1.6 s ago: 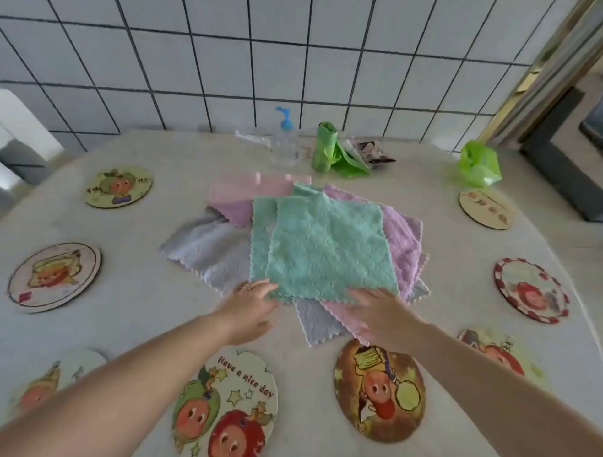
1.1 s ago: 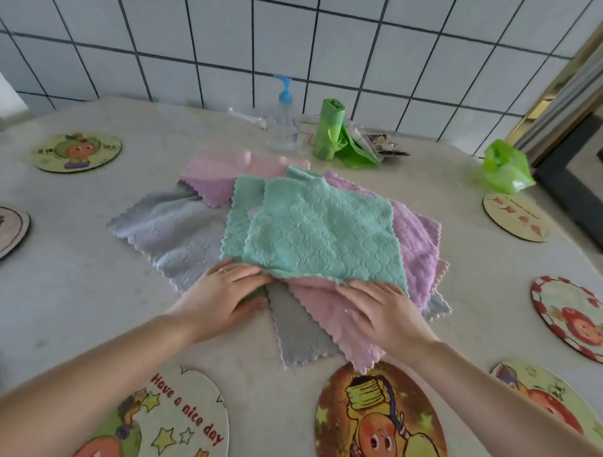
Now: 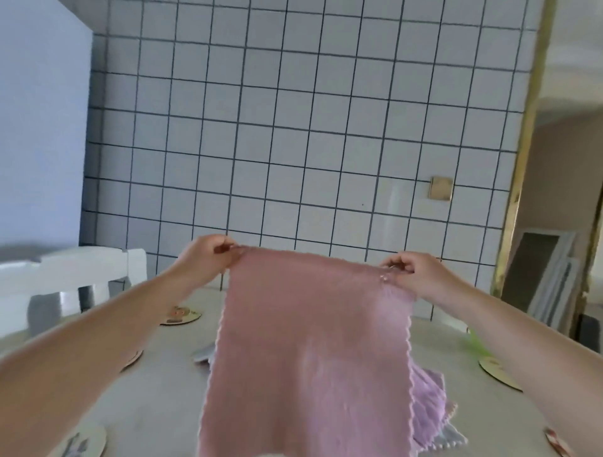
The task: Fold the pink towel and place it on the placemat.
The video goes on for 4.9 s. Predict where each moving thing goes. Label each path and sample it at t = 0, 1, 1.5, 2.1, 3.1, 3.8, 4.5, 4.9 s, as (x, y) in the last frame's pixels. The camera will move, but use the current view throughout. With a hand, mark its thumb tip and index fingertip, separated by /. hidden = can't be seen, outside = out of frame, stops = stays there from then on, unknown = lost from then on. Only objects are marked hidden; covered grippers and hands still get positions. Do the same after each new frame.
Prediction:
pink towel with mint green reverse: (313, 356) outside outside outside outside outside outside outside
left hand: (245, 249)/(241, 259) outside (172, 446)/(177, 433) (178, 443)/(181, 415) outside/(211, 442) outside outside outside
right hand: (379, 279)/(379, 272) outside (332, 446)/(329, 440) (332, 440)/(326, 428) outside/(305, 448) outside (264, 433)/(264, 428) outside

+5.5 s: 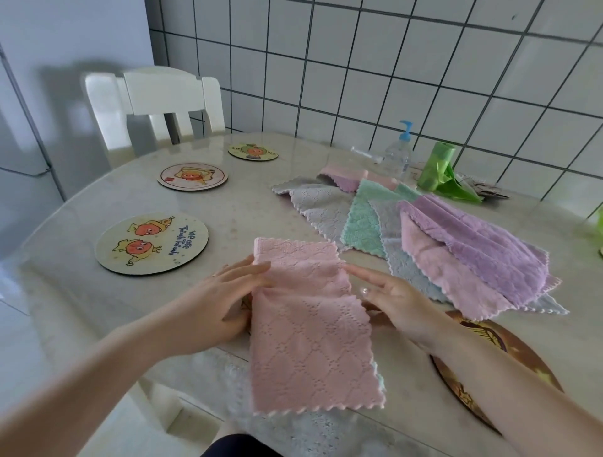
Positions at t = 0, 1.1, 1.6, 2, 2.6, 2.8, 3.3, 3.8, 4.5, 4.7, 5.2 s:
pink towel with mint green reverse: (309, 320) (311, 345) (306, 291) (306, 294) (303, 292) (308, 318) (303, 296) (301, 295) (316, 246) (316, 206) (261, 131)
left hand: (254, 310)/(281, 283) (276, 374)/(299, 350) (275, 277)/(266, 234) (269, 277)/(277, 248) (273, 254)/(273, 221) (296, 280)/(301, 255) (290, 295)/(264, 255) (257, 285)/(269, 267) (273, 252)/(298, 213) (288, 206)/(307, 172) (235, 129)/(251, 101)
right hand: (359, 291)/(338, 262) (368, 352)/(343, 349) (344, 282)/(343, 285) (342, 284)/(328, 259) (331, 263)/(329, 240) (297, 268)/(294, 245) (320, 288)/(333, 257) (332, 299)/(331, 267) (332, 254)/(341, 218) (338, 214)/(341, 197) (288, 135)/(287, 133)

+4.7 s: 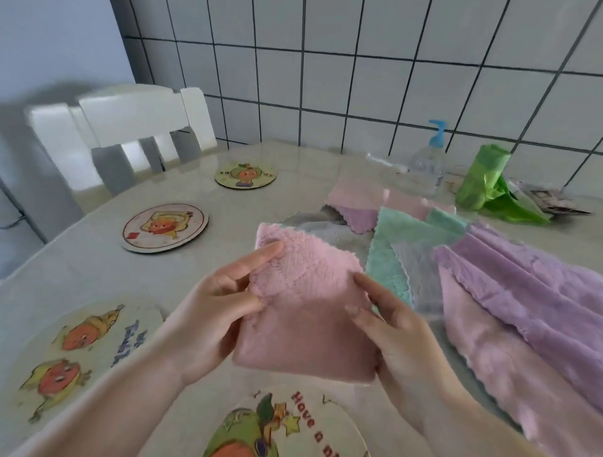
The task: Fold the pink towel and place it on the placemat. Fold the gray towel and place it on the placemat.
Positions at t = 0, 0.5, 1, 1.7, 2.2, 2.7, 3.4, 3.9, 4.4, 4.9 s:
pink towel with mint green reverse: (306, 303) (228, 176) (229, 155) (245, 169) (245, 167) (250, 172) (244, 173) stops
gray towel with purple reverse: (537, 302) (537, 302) (537, 302) (537, 302) (537, 302) (537, 302) (537, 302) (537, 302) (524, 303) (551, 248)
left hand: (265, 302)/(290, 252) (192, 177)/(213, 133) (217, 150)/(225, 137) (225, 167)/(232, 155) (222, 160)/(231, 159) (246, 164)/(247, 159) (293, 203)/(305, 210) (473, 315)/(470, 315) (504, 327)/(506, 305) (585, 290)/outside
right hand: (343, 308)/(347, 276) (268, 177)/(270, 169) (251, 161)/(242, 141) (263, 177)/(262, 166) (261, 173)/(260, 166) (246, 172)/(268, 165) (311, 199)/(329, 188) (529, 353)/(506, 329) (546, 373)/(533, 340) outside

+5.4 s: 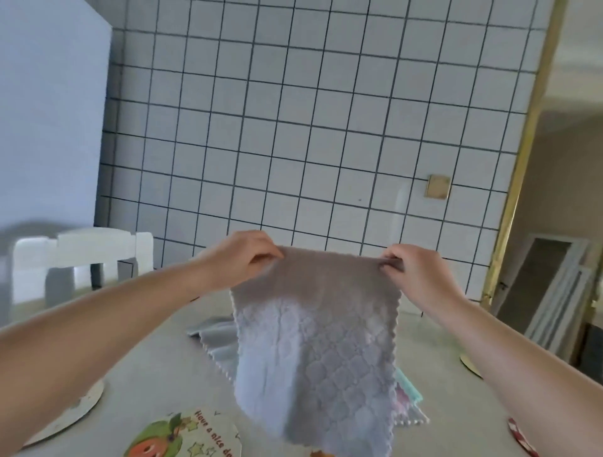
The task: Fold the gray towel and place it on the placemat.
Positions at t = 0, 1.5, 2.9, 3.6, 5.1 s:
gray towel with purple reverse: (316, 344) outside outside outside outside
left hand: (271, 259)/(285, 255) (130, 451)/outside (157, 403)/(161, 392) (196, 453)/(199, 408) outside
right hand: (382, 265)/(379, 267) (309, 433)/(306, 449) (307, 407)/(309, 403) outside/(270, 416) (260, 415)/(247, 404)

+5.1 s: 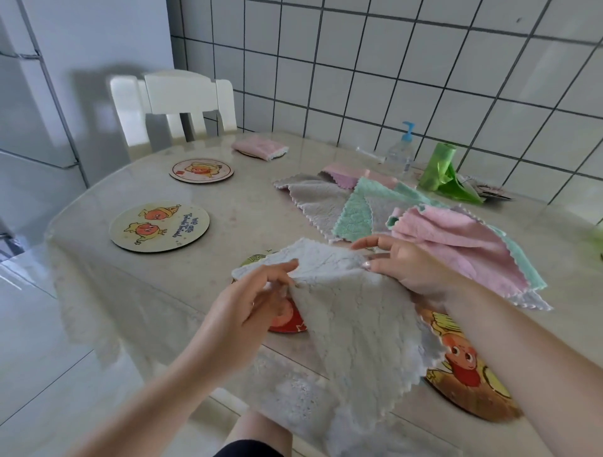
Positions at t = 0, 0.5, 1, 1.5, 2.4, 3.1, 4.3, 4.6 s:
gray towel with purple reverse: (349, 311) (317, 330) (318, 332) (321, 329) (319, 292) (318, 291) (316, 293) (313, 290)
left hand: (281, 289)/(297, 294) (270, 288)/(281, 303) (262, 358)/(293, 314) (279, 346)/(309, 325) (295, 274)/(274, 224) (279, 259)/(285, 246) (287, 297)/(278, 271) (290, 286)/(282, 273)
right hand: (361, 267)/(348, 254) (352, 306)/(342, 269) (383, 333)/(350, 306) (387, 335)/(343, 330) (345, 285)/(359, 255) (346, 283)/(352, 256) (355, 298)/(359, 266) (344, 296)/(340, 269)

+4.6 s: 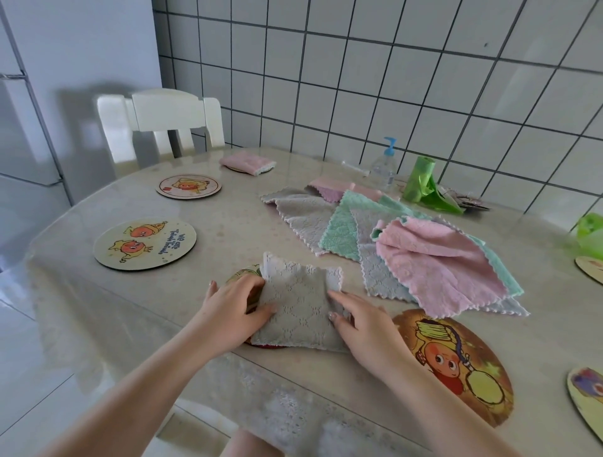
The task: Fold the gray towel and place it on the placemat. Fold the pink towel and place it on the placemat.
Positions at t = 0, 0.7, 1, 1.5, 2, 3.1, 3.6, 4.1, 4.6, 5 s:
gray towel with purple reverse: (300, 303) (299, 231) (255, 203) (195, 181) (190, 186) stops
pink towel with mint green reverse: (441, 251) (441, 251) (441, 251) (441, 251) (441, 251) (441, 251) (441, 251) (458, 248) (419, 237) (469, 241)
left hand: (276, 300)/(269, 287) (272, 230)/(283, 211) (228, 203)/(238, 188) (171, 172)/(183, 168) (166, 175)/(180, 174) (226, 160)/(231, 154) (333, 191)/(341, 190) (395, 231)/(397, 219) (387, 234)/(388, 230) (414, 158)/(412, 154)
right hand: (330, 308)/(326, 282) (325, 251)/(315, 228) (282, 215)/(278, 191) (212, 193)/(215, 181) (203, 197)/(209, 187) (254, 161)/(247, 153) (402, 220)/(394, 213) (414, 225)/(403, 201) (444, 222)/(442, 217) (563, 169)/(570, 158)

